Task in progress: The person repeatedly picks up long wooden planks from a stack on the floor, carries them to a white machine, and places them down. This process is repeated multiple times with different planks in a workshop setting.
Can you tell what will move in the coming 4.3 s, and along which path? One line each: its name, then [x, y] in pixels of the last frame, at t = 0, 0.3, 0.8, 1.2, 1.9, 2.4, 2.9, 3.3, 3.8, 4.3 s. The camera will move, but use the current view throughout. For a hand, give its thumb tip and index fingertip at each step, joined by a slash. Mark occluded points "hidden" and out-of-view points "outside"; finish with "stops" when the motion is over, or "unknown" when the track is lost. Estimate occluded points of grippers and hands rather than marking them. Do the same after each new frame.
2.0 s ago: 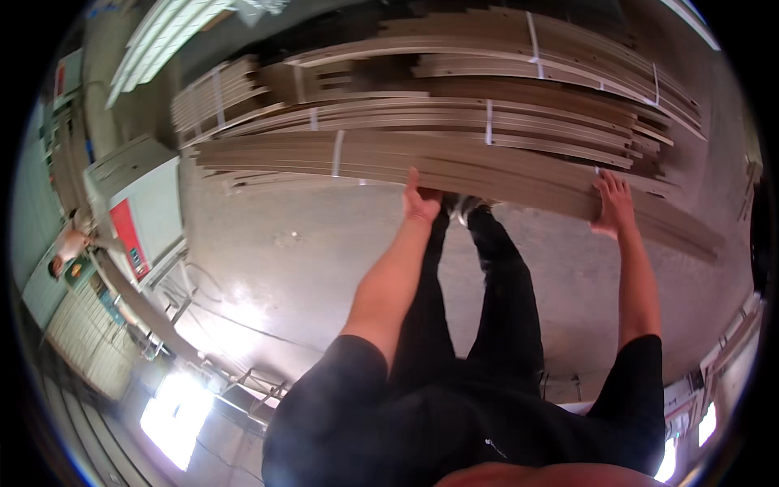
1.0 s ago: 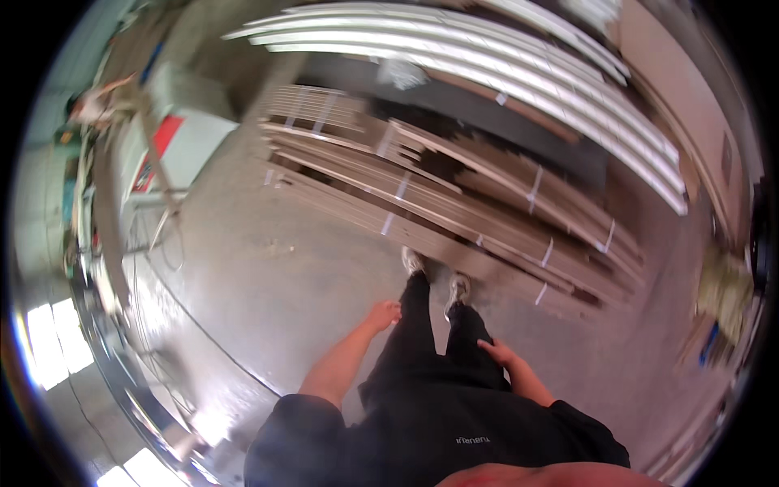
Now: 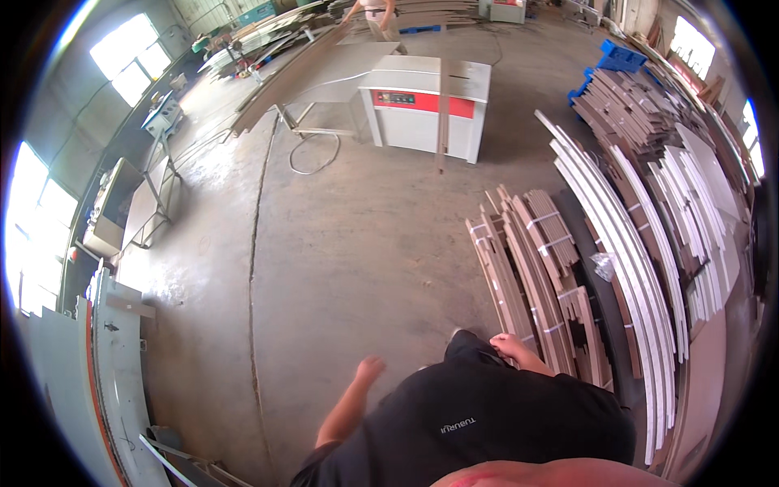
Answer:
bundle of long brown planks: hidden hidden hidden hidden [273, 89] [273, 89] [273, 89] [273, 91] [278, 87] [292, 81]
left hand: [382, 359]/[385, 359] [374, 327]/[376, 327] [307, 289]/[309, 290] [281, 233]/[283, 236] [253, 169]/[254, 173] [245, 131]/[242, 130] [253, 135]/[250, 130] [250, 130]/[245, 127] [249, 132]/[246, 129] [274, 129]/[271, 130]
right hand: [493, 343]/[493, 346] [466, 318]/[467, 315] [389, 189]/[392, 192] [354, 191]/[356, 195] [297, 148]/[299, 151] [288, 173]/[294, 176] [274, 154]/[279, 158] [276, 154]/[280, 157] [269, 160]/[275, 164] [271, 129]/[282, 136]

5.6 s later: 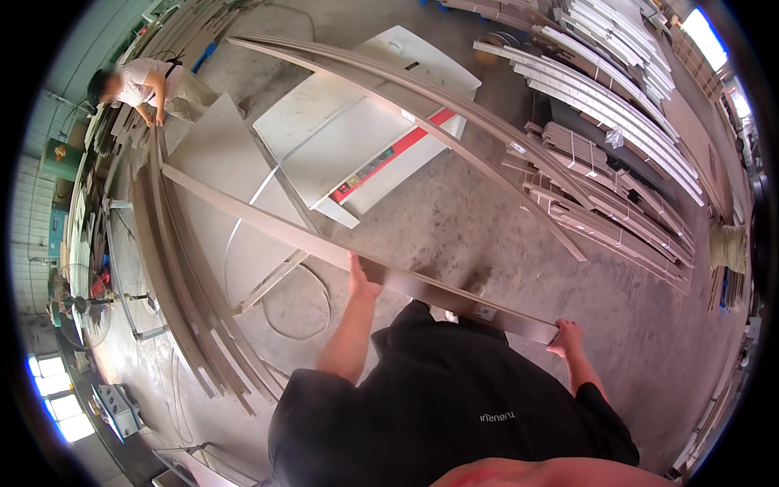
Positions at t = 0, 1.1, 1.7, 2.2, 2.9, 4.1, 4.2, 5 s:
bundle of long brown planks: [335, 253] [450, 142] [450, 134] [478, 156] [489, 178] [472, 136] [476, 136] [484, 144]
left hand: [351, 252]/[363, 251] [454, 143]/[435, 148] [477, 147]/[453, 151] [493, 173]/[472, 177] [464, 140]/[456, 149] [502, 167]/[484, 172] [504, 169]/[490, 176] [509, 176]/[494, 180]
right hand: [551, 345]/[558, 326] [552, 177]/[557, 165] [548, 207]/[551, 208] [567, 260]/[569, 262] [590, 266]/[582, 267] [544, 234]/[558, 207] [553, 248]/[566, 221] [568, 277]/[582, 250]

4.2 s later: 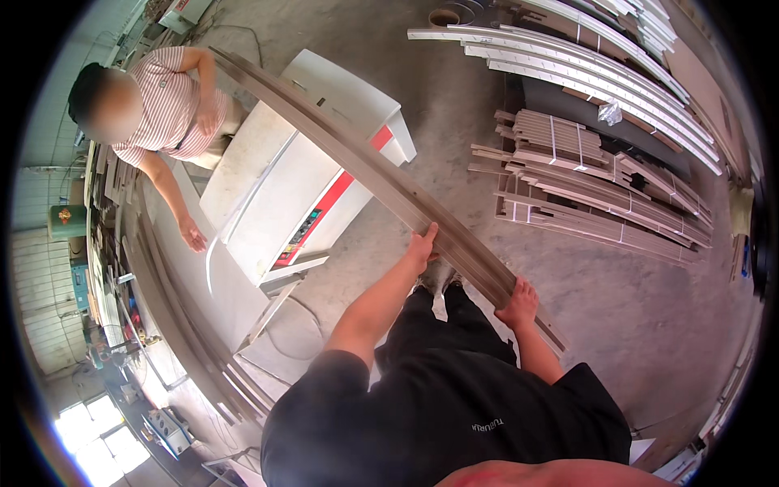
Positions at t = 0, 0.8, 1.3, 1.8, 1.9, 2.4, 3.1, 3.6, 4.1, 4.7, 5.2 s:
bundle of long brown planks: [396, 190] [406, 198] [401, 192] [384, 173] [384, 171] [382, 169] [384, 168] [389, 174] [391, 179] [418, 207] [421, 206]
left hand: [437, 223]/[427, 224] [446, 228]/[436, 226] [443, 260]/[426, 250] [384, 314]/[371, 303] [385, 315]/[372, 303] [395, 308]/[388, 295] [394, 308]/[388, 295] [396, 308]/[390, 297] [395, 308]/[390, 297] [385, 300]/[384, 290] [394, 289]/[394, 278]
right hand: [502, 308]/[521, 276] [523, 333]/[544, 304] [529, 325]/[543, 302] [533, 307]/[540, 295] [534, 307]/[540, 295] [535, 305]/[541, 294] [536, 305]/[542, 296] [536, 313]/[544, 301] [540, 318]/[546, 303] [532, 341]/[555, 314] [534, 341]/[553, 315]

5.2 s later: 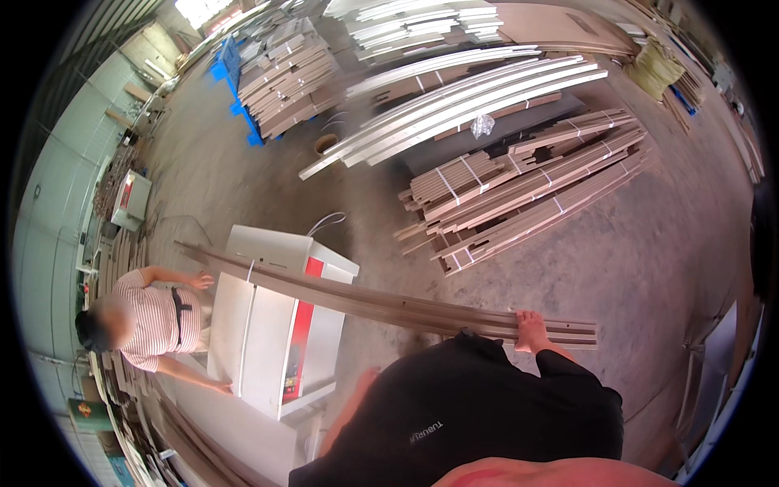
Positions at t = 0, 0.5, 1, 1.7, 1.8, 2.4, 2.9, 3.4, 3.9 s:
bundle of long brown planks: [359, 302] [341, 299] [323, 295] [256, 274] [253, 275] stops
left hand: [382, 375]/[379, 367] [382, 374]/[377, 368] [356, 376]/[352, 370] [330, 406]/[329, 403] [332, 409]/[332, 407] [344, 412]/[343, 410] [366, 429]/[366, 427] [352, 419]/[351, 415] [354, 421]/[354, 418]
right hand: [519, 343]/[520, 313] [520, 343]/[520, 311] [496, 350]/[498, 313] [348, 309]/[347, 277] [340, 306]/[339, 276] [324, 312]/[326, 281] [327, 304]/[328, 272] [324, 310]/[327, 278] [325, 310]/[328, 279]

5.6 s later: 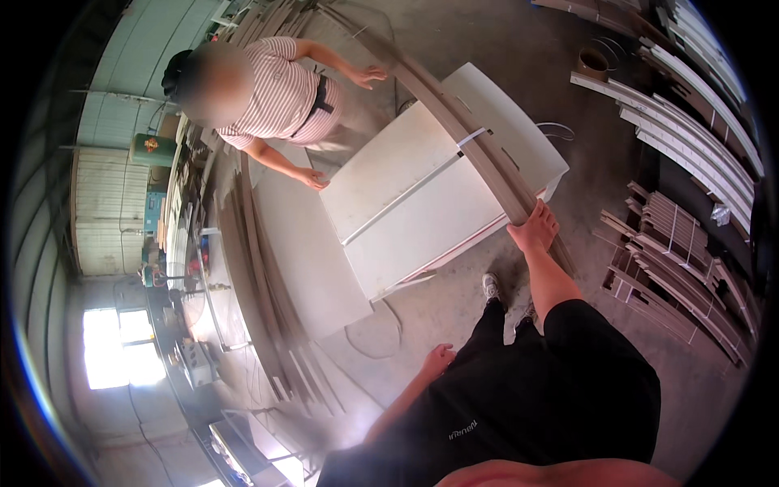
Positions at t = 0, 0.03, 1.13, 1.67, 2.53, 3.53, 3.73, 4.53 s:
bundle of long brown planks: [450, 119] [452, 116] [435, 106] [448, 131] [522, 347] [664, 399] [683, 393] [712, 359]
left hand: [454, 354]/[451, 348] [454, 352]/[451, 346] [446, 360]/[448, 357] [450, 309]/[452, 302] [464, 241]/[479, 237] [646, 356]/[644, 346] [675, 375]/[673, 368] [700, 347]/[697, 347]
right hand: [515, 226]/[543, 199] [517, 225]/[545, 199] [519, 228]/[545, 198] [525, 257]/[556, 229] [543, 476]/[575, 464] [666, 439]/[685, 417] [685, 440]/[701, 418] [723, 380]/[730, 362]

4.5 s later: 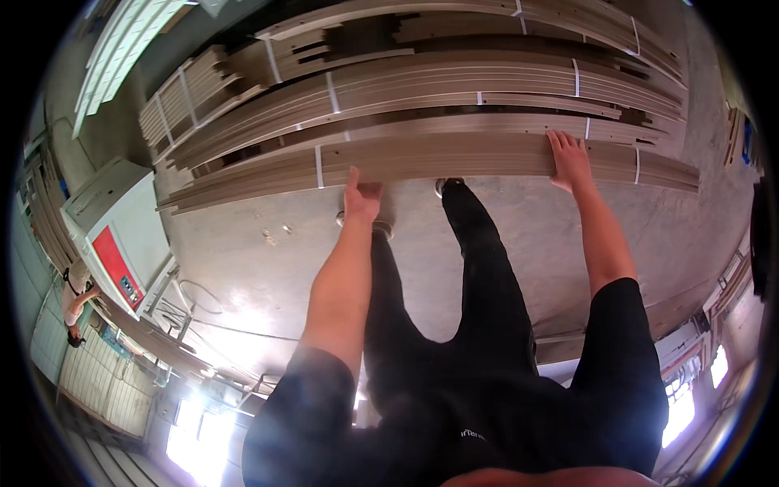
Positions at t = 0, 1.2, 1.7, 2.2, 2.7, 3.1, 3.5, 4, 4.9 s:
bundle of long brown planks: [438, 157] [186, 208] stops
small stack of brown planks: hidden hidden [161, 346] [161, 346] [161, 346] [161, 346] [161, 346] [169, 348] [156, 361]
left hand: [350, 167]/[361, 163] [331, 329]/[333, 320] [306, 358]/[308, 350] [293, 381]/[295, 376] [276, 372]/[280, 367] [253, 380]/[255, 376] [222, 371]/[225, 369] [209, 358]/[212, 354] [201, 377]/[204, 371]
right hand: [558, 174]/[551, 133] [414, 317]/[427, 287] [290, 296]/[293, 285] [222, 325]/[223, 319] [217, 333]/[218, 327] [221, 338]/[222, 333] [193, 355]/[194, 351] [213, 372]/[214, 368] [193, 373]/[196, 363]

